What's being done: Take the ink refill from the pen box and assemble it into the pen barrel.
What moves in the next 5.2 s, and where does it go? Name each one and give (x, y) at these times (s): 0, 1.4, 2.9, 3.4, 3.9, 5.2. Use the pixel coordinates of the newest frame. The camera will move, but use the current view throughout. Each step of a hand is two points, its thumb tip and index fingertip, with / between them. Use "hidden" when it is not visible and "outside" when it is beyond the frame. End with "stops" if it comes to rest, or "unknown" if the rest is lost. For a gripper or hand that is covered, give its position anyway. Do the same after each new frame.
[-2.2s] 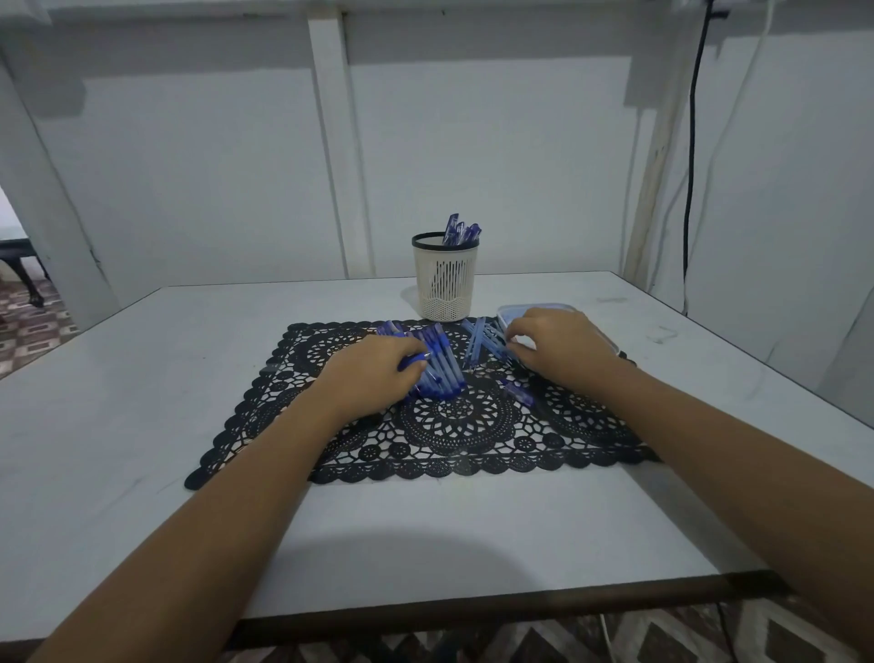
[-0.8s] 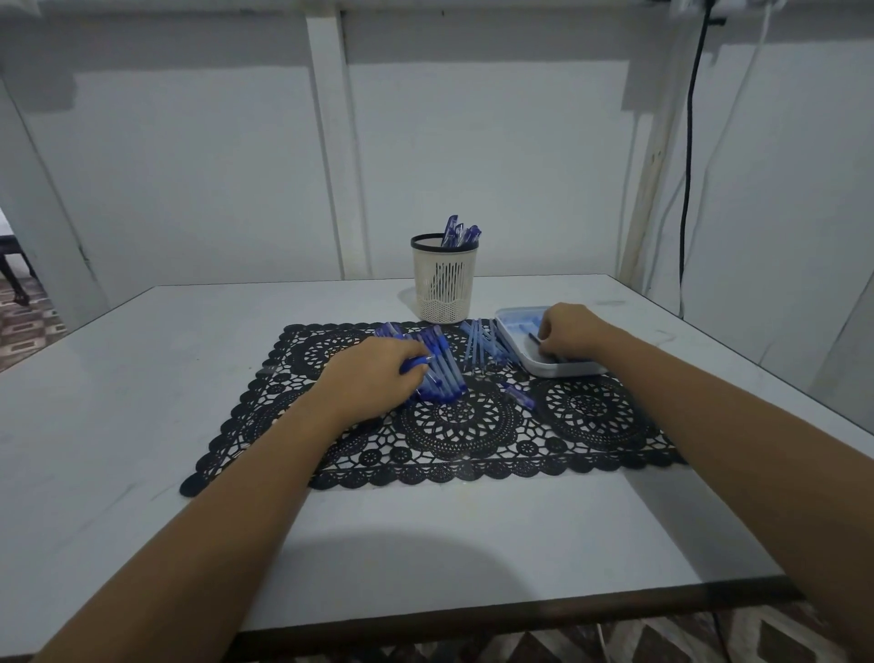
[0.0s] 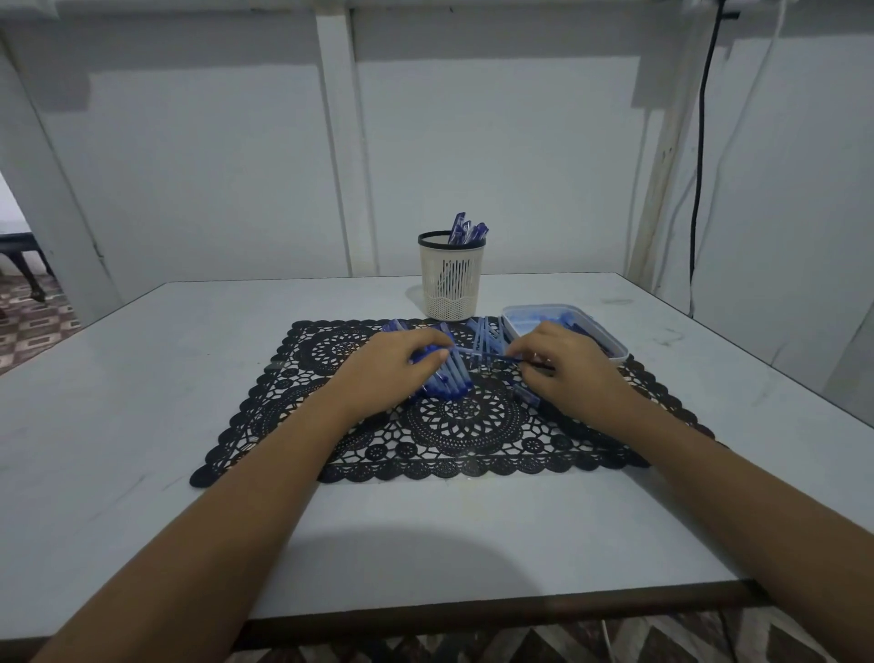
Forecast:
blue pen barrel: (427, 353) (452, 372) (471, 374) (471, 383) (469, 384) (462, 379)
blue pen cap: (524, 395) (524, 395) hidden hidden hidden (510, 376)
left hand: (444, 349)/(455, 342) (476, 369)/(485, 356) (486, 380)/(493, 374) (487, 387)/(486, 388) (486, 389)/(486, 387) (476, 378)/(482, 374)
right hand: (521, 365)/(504, 356) (509, 351)/(488, 330) (496, 373)/(501, 369) (503, 364)/(512, 391) (496, 379)/(503, 393) (511, 384)/(504, 369)

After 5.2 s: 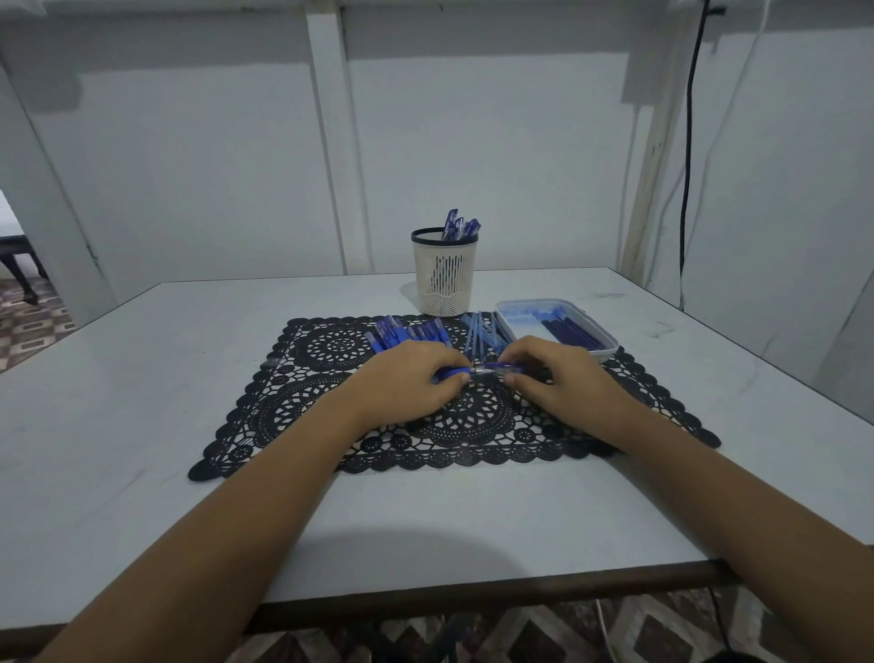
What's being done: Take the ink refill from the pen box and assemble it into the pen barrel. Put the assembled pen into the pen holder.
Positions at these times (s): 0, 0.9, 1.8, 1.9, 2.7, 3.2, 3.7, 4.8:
blue pen barrel: (455, 372) (472, 380) (424, 173) (426, 190) (418, 226) stops
blue pen cap: (503, 369) (500, 381) (406, 142) (413, 164) hidden hidden hidden hidden
blue pen barrel: hidden hidden (392, 361) (392, 361) (392, 361) (399, 377) (394, 392) (471, 367)
left hand: (468, 371)/(475, 367) (480, 382)/(476, 399) (413, 162)/(415, 159) (417, 181)/(414, 176) (382, 260)/(389, 254) (386, 351)/(372, 339) (384, 366)/(360, 353) (484, 365)/(479, 348)
right hand: (503, 376)/(496, 362) (491, 389)/(486, 376) (481, 388)/(476, 359) (481, 387)/(475, 358) (481, 388)/(475, 361) (483, 388)/(475, 363) (485, 389)/(475, 364) (495, 372)/(497, 369)

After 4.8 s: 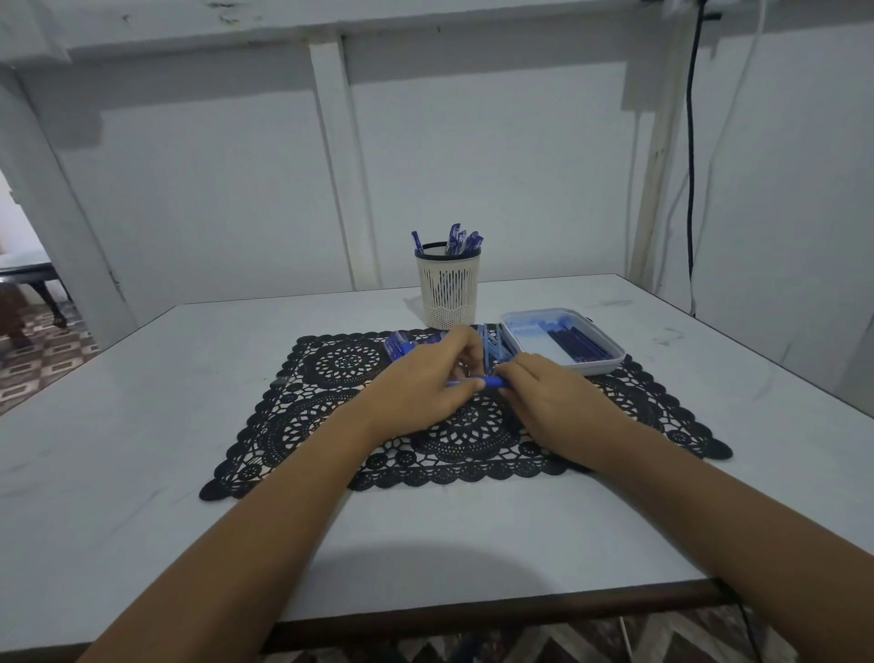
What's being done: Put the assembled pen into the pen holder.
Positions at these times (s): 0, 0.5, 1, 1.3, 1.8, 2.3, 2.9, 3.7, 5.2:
blue pen barrel: (471, 383) (475, 390) (446, 359) (452, 358) (474, 374) (470, 374) (471, 379) (444, 364) (420, 356)
left hand: (486, 380)/(480, 362) (481, 380)/(473, 388) (444, 352)/(431, 368) (450, 353)/(439, 369) (475, 363)/(467, 395) (470, 366)/(461, 391) (470, 374)/(462, 395) (445, 357)/(433, 383) (421, 351)/(428, 352)
right hand: (498, 386)/(500, 382) (496, 396)/(496, 393) (512, 389)/(499, 367) (512, 360)/(504, 350) (503, 361)/(516, 381) (502, 374)/(500, 375) (498, 380)/(497, 370) (508, 400)/(493, 389) (561, 292)/(559, 294)

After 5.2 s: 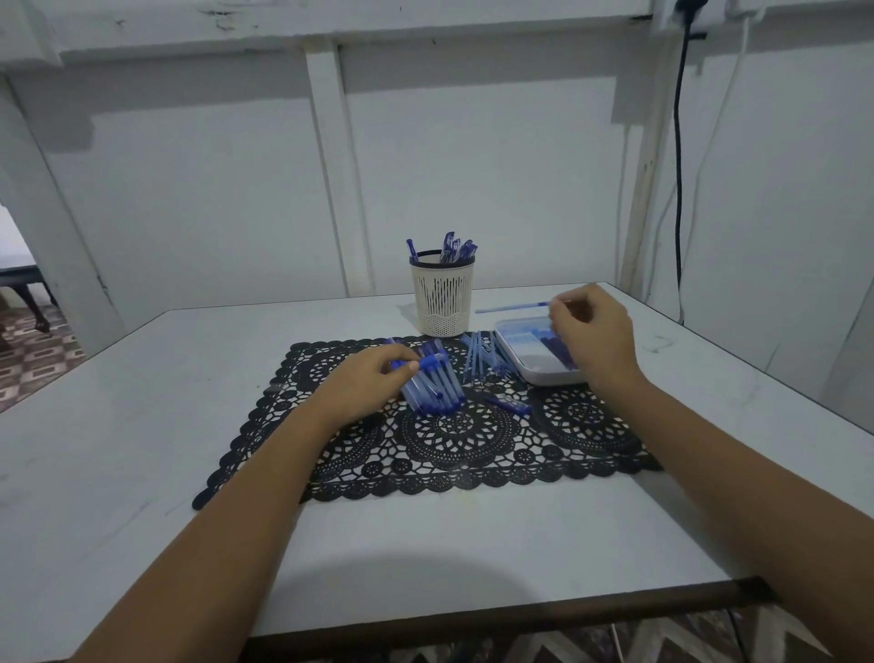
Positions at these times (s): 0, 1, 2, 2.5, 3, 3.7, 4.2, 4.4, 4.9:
blue pen barrel: (417, 364) (417, 362) (424, 366) (425, 364) (434, 368) (447, 386) (443, 381) (456, 381) (443, 376)
dark blue ink refill: hidden hidden (518, 320) (495, 357) (489, 362) (488, 378) (488, 373) (479, 377) hidden
left hand: (417, 359)/(424, 360) (416, 358)/(417, 363) (423, 365)/(427, 367) (433, 363)/(442, 347) (446, 365)/(460, 354) (457, 384)/(471, 370) (455, 378)/(463, 371) (468, 382)/(475, 374) (453, 373)/(461, 367)
right hand: (555, 301)/(553, 303) (519, 340)/(526, 344) (528, 334)/(540, 333) (513, 360)/(505, 354) (513, 367)/(503, 363) (514, 373)/(501, 373) (510, 358)/(505, 366) (483, 375)/(468, 364) (491, 411)/(486, 405)

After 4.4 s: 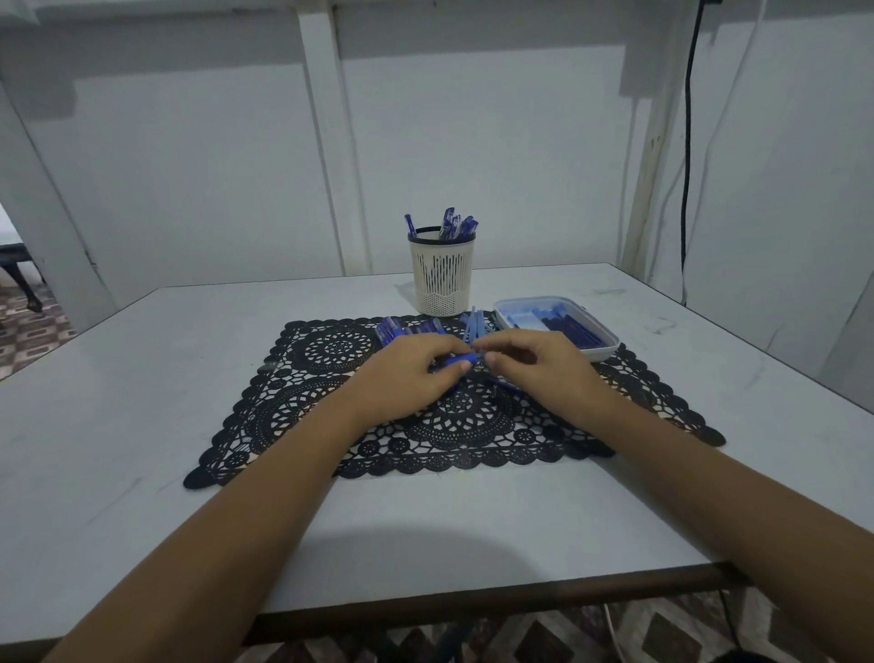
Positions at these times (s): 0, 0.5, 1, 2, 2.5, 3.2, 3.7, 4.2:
blue pen cap: (508, 384) (508, 384) (508, 384) hidden hidden (514, 371) (505, 361) (503, 357)
right hand: (483, 354)/(468, 343) (491, 390)/(485, 385) (497, 349)/(495, 340) (491, 350)/(493, 370) (490, 352)/(495, 370) (493, 371)/(501, 366) (495, 367)/(491, 359) (487, 364)/(477, 354)

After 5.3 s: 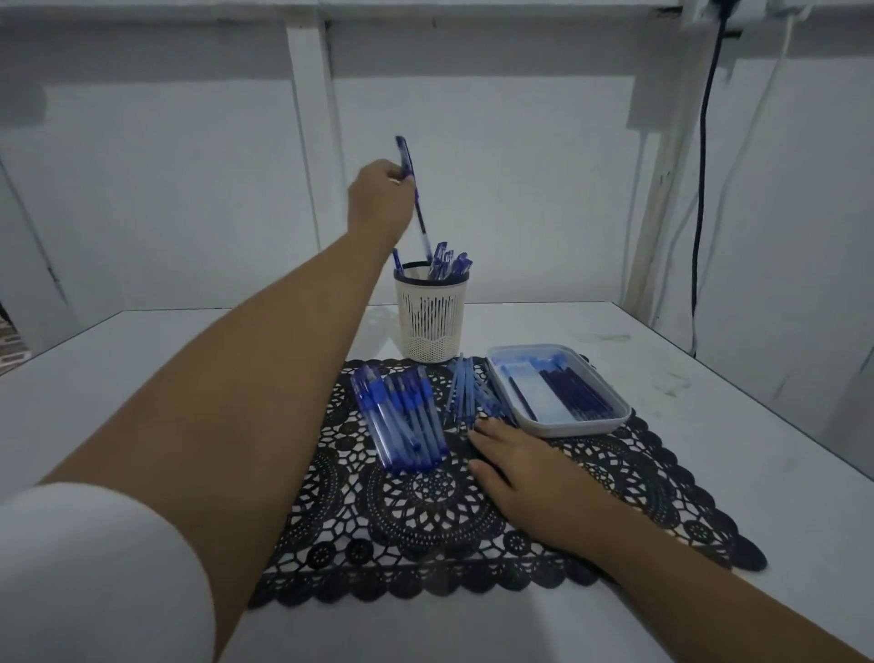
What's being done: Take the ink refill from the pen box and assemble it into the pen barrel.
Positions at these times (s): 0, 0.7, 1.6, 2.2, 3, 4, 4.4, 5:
blue pen barrel: (415, 201) (430, 273) (430, 273) (430, 273) hidden hidden hidden hidden
blue pen barrel: (371, 421) (371, 421) (377, 432) (360, 466) (463, 441) (437, 422) (457, 440) (457, 442)
blue pen cap: hidden hidden hidden hidden hidden (510, 455) (510, 477) (510, 477)
left hand: (407, 174)/(408, 174) (391, 242)/(395, 243) (375, 408)/(357, 434) (369, 406)/(350, 430) (462, 433)/(457, 434) (433, 416)/(431, 411) (451, 429)/(456, 421) (448, 427)/(451, 442)
right hand: (463, 447)/(454, 416) (464, 449)/(453, 419) (466, 454)/(460, 428) (471, 452)/(461, 428) (468, 449)/(480, 438) (495, 449)/(481, 417) (490, 420)/(499, 460) (494, 419)/(495, 455)

